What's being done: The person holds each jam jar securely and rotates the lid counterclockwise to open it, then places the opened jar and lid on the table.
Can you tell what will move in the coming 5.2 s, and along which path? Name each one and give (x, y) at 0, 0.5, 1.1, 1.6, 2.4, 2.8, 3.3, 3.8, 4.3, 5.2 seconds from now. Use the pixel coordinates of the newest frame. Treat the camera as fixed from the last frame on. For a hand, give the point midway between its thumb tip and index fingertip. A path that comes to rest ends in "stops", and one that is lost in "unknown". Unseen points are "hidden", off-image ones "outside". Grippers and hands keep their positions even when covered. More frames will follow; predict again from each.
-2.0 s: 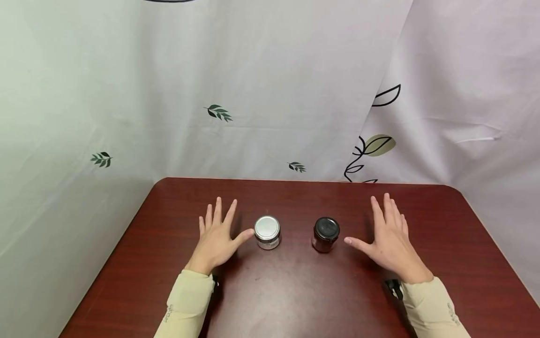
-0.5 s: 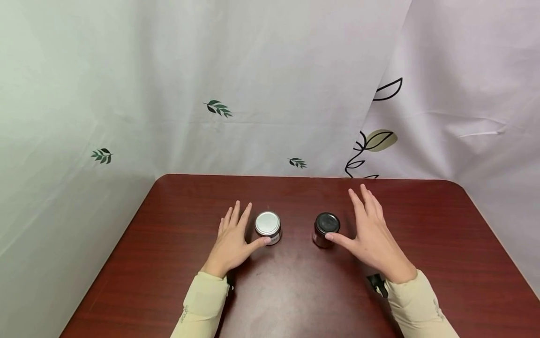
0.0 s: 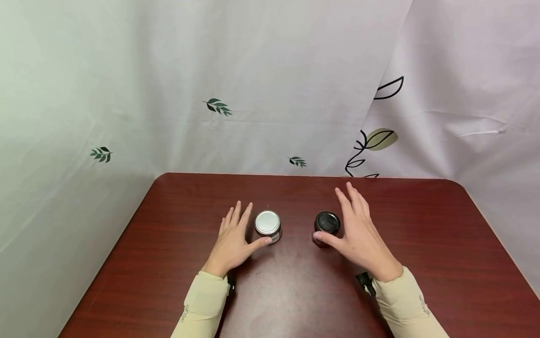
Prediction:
right hand: (324, 213) (312, 213) (299, 214) (289, 215) (279, 215) (273, 216) (266, 218) (261, 220) (257, 221) (259, 224)

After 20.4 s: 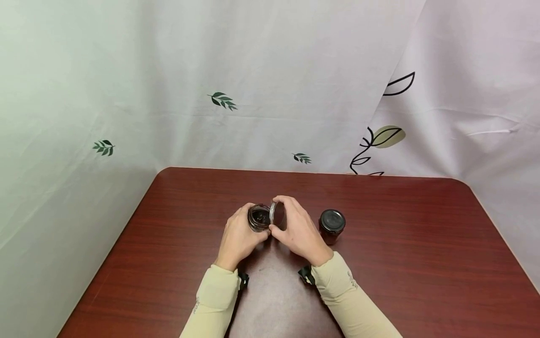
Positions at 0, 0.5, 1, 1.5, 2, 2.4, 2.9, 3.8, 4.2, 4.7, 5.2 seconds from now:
left hand: (259, 221) (258, 220) (254, 219) (252, 218) (251, 218) (250, 217) stops

